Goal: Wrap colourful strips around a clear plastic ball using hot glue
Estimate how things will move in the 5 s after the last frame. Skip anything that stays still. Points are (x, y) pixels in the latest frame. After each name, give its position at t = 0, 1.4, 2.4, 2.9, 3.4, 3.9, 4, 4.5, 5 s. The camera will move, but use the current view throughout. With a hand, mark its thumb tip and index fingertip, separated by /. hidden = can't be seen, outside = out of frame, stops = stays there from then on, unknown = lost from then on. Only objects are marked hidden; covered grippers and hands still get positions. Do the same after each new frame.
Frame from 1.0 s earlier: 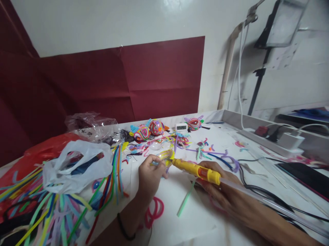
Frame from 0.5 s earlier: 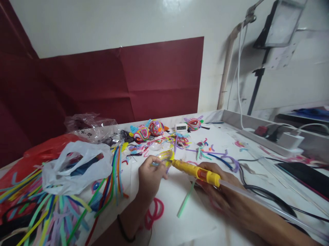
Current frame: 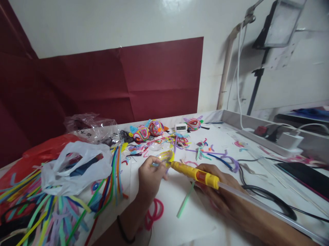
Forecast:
yellow hot glue gun: (196, 175) (198, 173) (198, 171) (198, 170) (198, 169) (205, 158) (207, 154) (210, 188) (198, 188)
left hand: (164, 162)/(161, 164) (163, 163)/(160, 165) (163, 163)/(160, 165) (163, 162)/(160, 164) (163, 161)/(160, 164) (162, 161)/(158, 163) (161, 159)/(157, 162) (157, 156)/(153, 158) (158, 156)/(154, 157)

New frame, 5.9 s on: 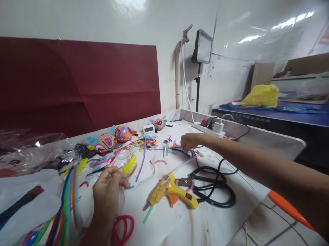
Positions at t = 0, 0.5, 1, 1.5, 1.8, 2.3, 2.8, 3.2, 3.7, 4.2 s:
clear plastic ball with colourful stripes: (127, 163) (128, 164) (127, 164) (127, 164) (128, 165) (127, 170) (126, 169) (130, 168) (136, 171) (136, 172)
purple pipe cleaner: (170, 148) (170, 148) (170, 148) (169, 149) (178, 137) (166, 131) hidden (122, 164) (130, 177) (133, 176)
curved purple pipe cleaner: (191, 152) (175, 136) (189, 141) (193, 153) stops
left hand: (123, 169)/(119, 171) (123, 168)/(118, 171) (123, 168)/(118, 171) (123, 169)/(119, 172) (124, 169)/(119, 172) (121, 170)/(120, 175) (119, 169)/(116, 174) (124, 170)/(120, 174) (132, 173)/(128, 175) (134, 174)/(129, 176)
right hand: (177, 147)/(177, 146) (176, 137)/(177, 139) (182, 139)/(181, 137) (173, 150)/(171, 146) (177, 136)/(177, 133) (179, 126)/(177, 128) (167, 117)/(161, 119) (152, 150)/(149, 154) (146, 167)/(145, 170) (147, 168)/(148, 173)

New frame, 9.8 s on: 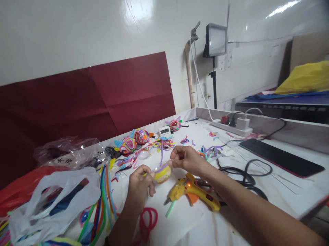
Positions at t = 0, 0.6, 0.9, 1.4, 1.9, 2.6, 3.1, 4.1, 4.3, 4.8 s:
purple pipe cleaner: (163, 167) (161, 168) (162, 168) (162, 169) (163, 168) (161, 167) (155, 174) (156, 164) stops
left hand: (154, 172)/(150, 176) (154, 173)/(150, 176) (155, 171)/(152, 175) (153, 170)/(152, 175) (157, 171)/(153, 175) (160, 171)/(162, 165) (160, 173)/(163, 171) (157, 171)/(155, 173) stops
right hand: (165, 166)/(172, 160) (167, 167)/(164, 165) (166, 167)/(169, 169) (166, 167)/(169, 169) (167, 169)/(170, 168) (169, 164)/(169, 168) (165, 170)/(162, 175) (166, 166)/(166, 168) stops

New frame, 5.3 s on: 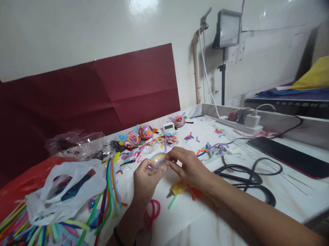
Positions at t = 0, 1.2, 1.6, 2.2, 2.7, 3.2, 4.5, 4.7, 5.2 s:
clear plastic ball with colourful stripes: (159, 162) (162, 166) (154, 160) (134, 156) (133, 155) (138, 156) (139, 158) (140, 160) (140, 164)
yellow hot glue gun: (186, 188) (186, 188) (186, 188) (188, 184) (189, 185) (188, 181) (171, 150) (163, 156) (160, 167)
purple pipe cleaner: (158, 156) (164, 159) (153, 149) (122, 145) (120, 145) (128, 143) (134, 142) (136, 149) (136, 151)
light green pipe cleaner: (172, 202) (172, 202) (172, 202) (172, 202) (172, 202) (172, 202) (149, 161) (145, 170) hidden
left hand: (165, 167)/(155, 171) (158, 163)/(151, 170) (147, 159)/(142, 166) (124, 158)/(124, 162) (122, 158)/(122, 162) (128, 157)/(128, 160) (133, 157)/(130, 161) (135, 159)/(136, 162) (134, 160)/(137, 161)
right hand: (168, 161)/(167, 164) (169, 154)/(169, 157) (185, 161)/(181, 158) (196, 183)/(193, 180) (201, 189)/(201, 189) (204, 187)/(202, 187) (176, 160)/(180, 153) (170, 166)/(177, 162) (165, 176)/(173, 167)

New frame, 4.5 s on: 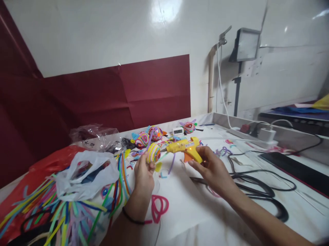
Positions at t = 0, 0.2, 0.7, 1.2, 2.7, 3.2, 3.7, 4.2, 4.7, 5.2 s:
clear plastic ball with colourful stripes: (153, 154) (154, 157) (154, 160) (157, 161) (160, 158) (163, 159) stops
yellow hot glue gun: (187, 148) (180, 153) (177, 162) (175, 166) hidden (185, 161) (185, 161) (185, 162) (185, 162) (186, 160)
purple pipe cleaner: (150, 139) (151, 146) (151, 148) (156, 147) (158, 144) (162, 145) (165, 146) (166, 146) stops
light green pipe cleaner: (163, 157) (159, 165) hidden hidden (191, 205) stops
left hand: (147, 152)/(145, 156) (150, 155)/(150, 158) (149, 155)/(151, 157) (155, 156)/(153, 163) (154, 155)/(153, 161) (158, 156)/(156, 162) stops
right hand: (189, 159)/(193, 154) (183, 164)/(190, 162) (179, 172)/(186, 166) (177, 179)/(180, 166) unknown

